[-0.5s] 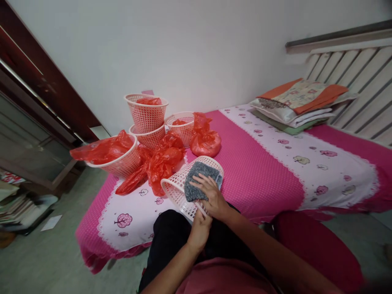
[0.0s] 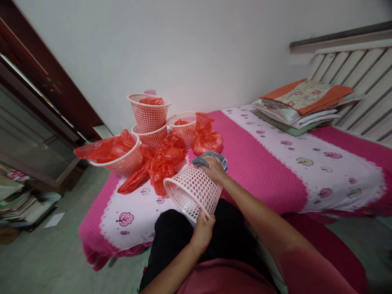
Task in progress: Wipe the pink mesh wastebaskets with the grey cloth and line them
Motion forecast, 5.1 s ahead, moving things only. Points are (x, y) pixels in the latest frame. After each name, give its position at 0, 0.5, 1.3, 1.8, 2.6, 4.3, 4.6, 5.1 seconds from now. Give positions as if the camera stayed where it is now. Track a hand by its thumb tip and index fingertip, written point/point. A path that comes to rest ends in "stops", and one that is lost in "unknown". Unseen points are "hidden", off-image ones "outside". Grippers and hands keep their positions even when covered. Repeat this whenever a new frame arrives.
pink mesh wastebasket: (195, 191) (193, 185) (186, 182) (185, 179) hidden (182, 176) stops
grey cloth: (211, 161) (214, 162) (193, 173) (191, 173) (208, 163) (192, 166) (193, 166) (194, 175)
left hand: (218, 215)/(215, 206) (207, 197)/(205, 193) (179, 168)/(184, 170) (202, 208)/(199, 196) unknown
right hand: (200, 166)/(197, 159) (206, 162)/(206, 155) (187, 191)/(184, 178) (183, 193)/(180, 180) (206, 163)/(207, 154) (181, 165)/(180, 160) (180, 167)/(181, 159) (187, 186)/(186, 171)

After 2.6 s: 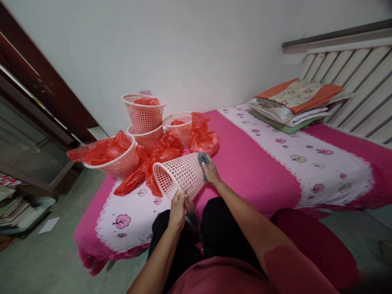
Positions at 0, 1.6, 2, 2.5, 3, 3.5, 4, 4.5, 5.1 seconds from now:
grey cloth: (204, 163) (188, 165) (189, 165) (190, 175) (190, 174) (198, 168) (194, 167) (207, 163) (189, 168)
right hand: (203, 162)/(203, 154) (177, 165)/(176, 160) (176, 167)/(177, 159) (183, 186)/(182, 171) (183, 181)/(182, 167) (187, 174)/(191, 164) (184, 173)/(182, 164) (205, 161)/(206, 155) (178, 176)/(177, 171)

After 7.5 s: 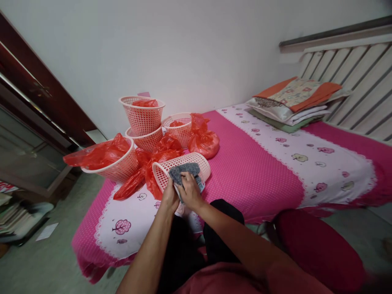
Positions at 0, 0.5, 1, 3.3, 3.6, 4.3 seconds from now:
grey cloth: (186, 175) (194, 182) (205, 163) (206, 162) (198, 169) (194, 206)
left hand: (172, 172)/(182, 172) (185, 190)/(187, 183) (178, 180)/(183, 181) (170, 177)/(178, 176) (167, 172)/(174, 170) (165, 169)/(173, 169)
right hand: (177, 183)/(175, 178) (191, 197)/(184, 182) (203, 165)/(200, 157) (207, 169)/(202, 159) (196, 173)/(191, 167) (184, 212)/(187, 199)

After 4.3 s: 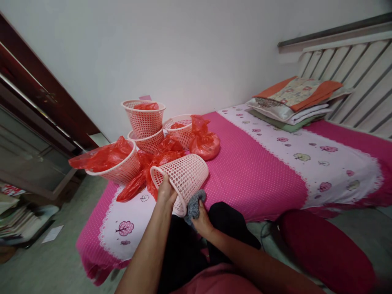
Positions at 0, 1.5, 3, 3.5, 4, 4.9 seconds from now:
pink mesh wastebasket: (181, 180) (194, 179) hidden (195, 183) (192, 184) (196, 185)
grey cloth: (195, 206) (226, 179) (198, 172) (210, 169) (219, 179) (212, 178)
left hand: (166, 170)/(174, 170) (167, 231)/(165, 227) unknown
right hand: (186, 212)/(188, 199) (223, 185)/(220, 176) (193, 184)/(181, 178) (208, 175)/(199, 168) (214, 179)/(217, 173) (211, 185)/(202, 179)

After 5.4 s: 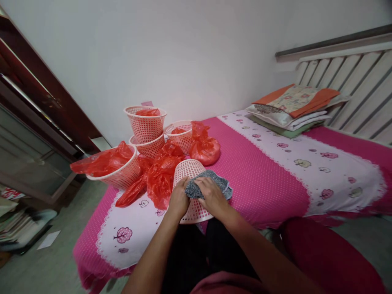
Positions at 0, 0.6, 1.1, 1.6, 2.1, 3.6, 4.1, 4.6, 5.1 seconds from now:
pink mesh wastebasket: (195, 192) (195, 191) (195, 191) (198, 194) (195, 199) (201, 191) (202, 192) (200, 193) (203, 195)
grey cloth: (208, 185) (216, 187) (223, 198) (218, 193) (212, 187) (245, 178) (216, 184) (191, 194) (189, 194)
left hand: (187, 190)/(194, 178) (186, 191)/(192, 178) (182, 190)/(188, 179) (176, 195)/(177, 182) (187, 192)/(194, 181) (184, 166)/(186, 165) (183, 164)/(188, 164) (179, 166)/(184, 165) (182, 168)/(187, 166)
right hand: (201, 196)/(191, 183) (214, 193)/(207, 184) (218, 197)/(221, 191) unknown

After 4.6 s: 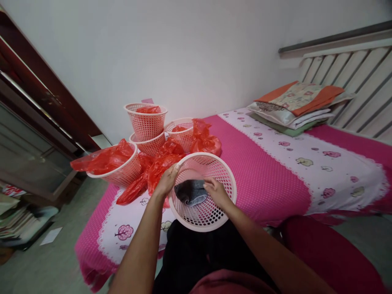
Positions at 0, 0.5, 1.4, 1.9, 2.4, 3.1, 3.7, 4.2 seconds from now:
grey cloth: (192, 192) (190, 192) (193, 181) (193, 186) (193, 183) (191, 184) (193, 182) hidden
right hand: (204, 186)/(202, 180) (187, 180)/(187, 181) (184, 192)/(178, 184) (195, 184)/(192, 180) (193, 179)/(194, 176) (181, 195)/(176, 192) (194, 186)/(192, 178) unknown

